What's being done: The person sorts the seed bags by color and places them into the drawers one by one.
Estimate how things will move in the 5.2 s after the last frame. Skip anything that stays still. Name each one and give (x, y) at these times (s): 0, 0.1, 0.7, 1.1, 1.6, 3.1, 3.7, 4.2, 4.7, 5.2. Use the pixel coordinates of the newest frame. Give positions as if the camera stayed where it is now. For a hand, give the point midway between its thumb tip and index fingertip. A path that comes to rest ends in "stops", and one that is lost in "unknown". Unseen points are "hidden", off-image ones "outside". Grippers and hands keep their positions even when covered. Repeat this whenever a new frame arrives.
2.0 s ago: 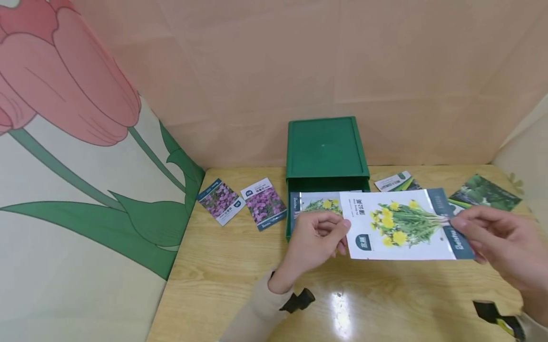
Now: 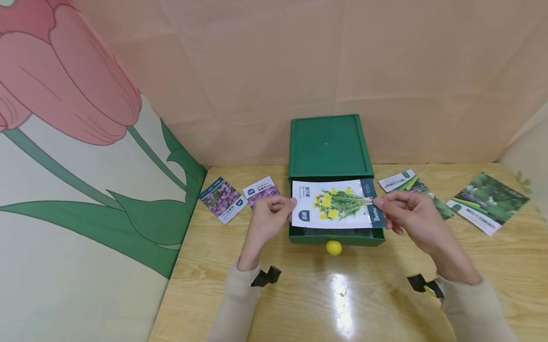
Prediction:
left hand: (306, 204) (306, 204) (307, 200) (305, 199) (302, 198) (305, 166) stops
right hand: (386, 205) (385, 205) (383, 200) (386, 198) (390, 203) (340, 256) (341, 255) (339, 254) stops

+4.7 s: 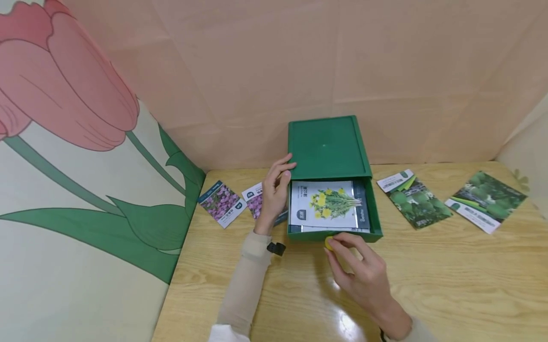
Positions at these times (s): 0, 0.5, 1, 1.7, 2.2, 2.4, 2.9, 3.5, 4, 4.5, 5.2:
green top drawer with yellow knob: (334, 213) (334, 214) (334, 213) (334, 210) (334, 209) (333, 208) (333, 208) (333, 205) (333, 203) (332, 201) (332, 199)
right hand: (338, 247) (338, 248) (338, 246) (337, 241) (338, 237) (337, 236) (337, 233) (335, 229) (335, 226) (334, 223) (334, 219)

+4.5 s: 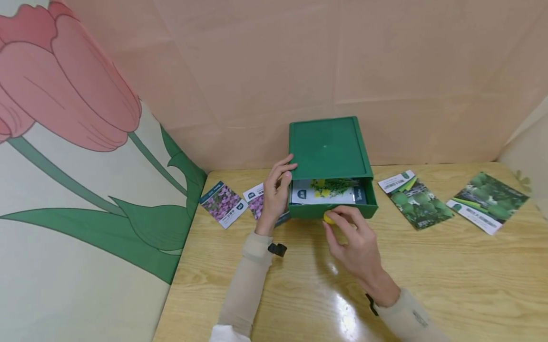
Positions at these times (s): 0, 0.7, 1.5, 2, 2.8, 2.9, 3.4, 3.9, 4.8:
green top drawer with yellow knob: (332, 199) (332, 197) (332, 195) (332, 192) (331, 189) (331, 188) stops
right hand: (335, 220) (335, 217) (334, 212) (334, 207) (334, 199) (334, 198) (333, 195) stops

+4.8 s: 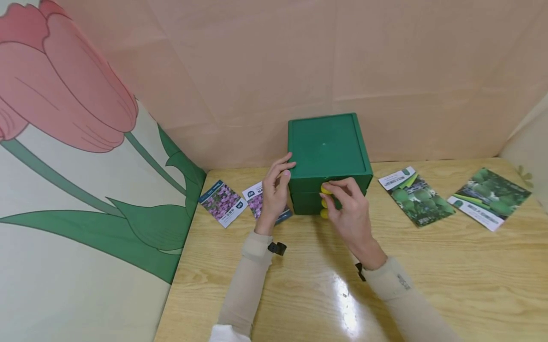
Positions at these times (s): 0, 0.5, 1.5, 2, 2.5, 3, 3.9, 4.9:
green middle drawer with yellow knob: (324, 198) (324, 198) (324, 198) (324, 198) (329, 198) (328, 201) (326, 206) (328, 208)
right hand: (332, 191) (332, 191) (342, 200) (339, 206) (335, 204) (336, 205) (336, 209) (337, 219)

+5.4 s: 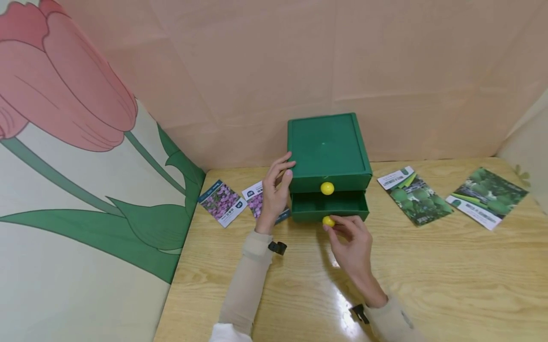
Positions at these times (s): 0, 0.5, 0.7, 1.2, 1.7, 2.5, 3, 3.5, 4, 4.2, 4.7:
green middle drawer with yellow knob: (330, 206) (330, 208) (329, 209) (331, 210) (331, 212) (331, 217) stops
right hand: (337, 223) (338, 228) (337, 230) (339, 233) (339, 238) (340, 248) (340, 255) (340, 259) (339, 254) (340, 253) (314, 272)

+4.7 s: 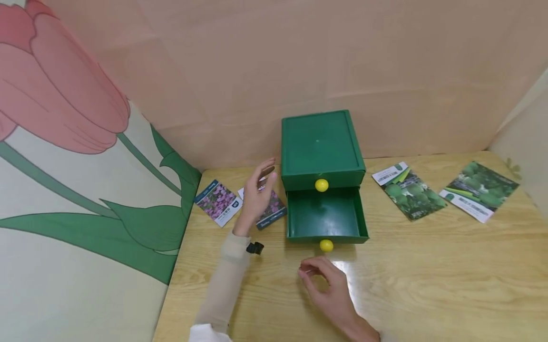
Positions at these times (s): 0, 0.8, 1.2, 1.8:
left hand: (285, 167) (266, 183) (262, 189) (260, 194)
right hand: (310, 270) (282, 243) (281, 228) (280, 214)

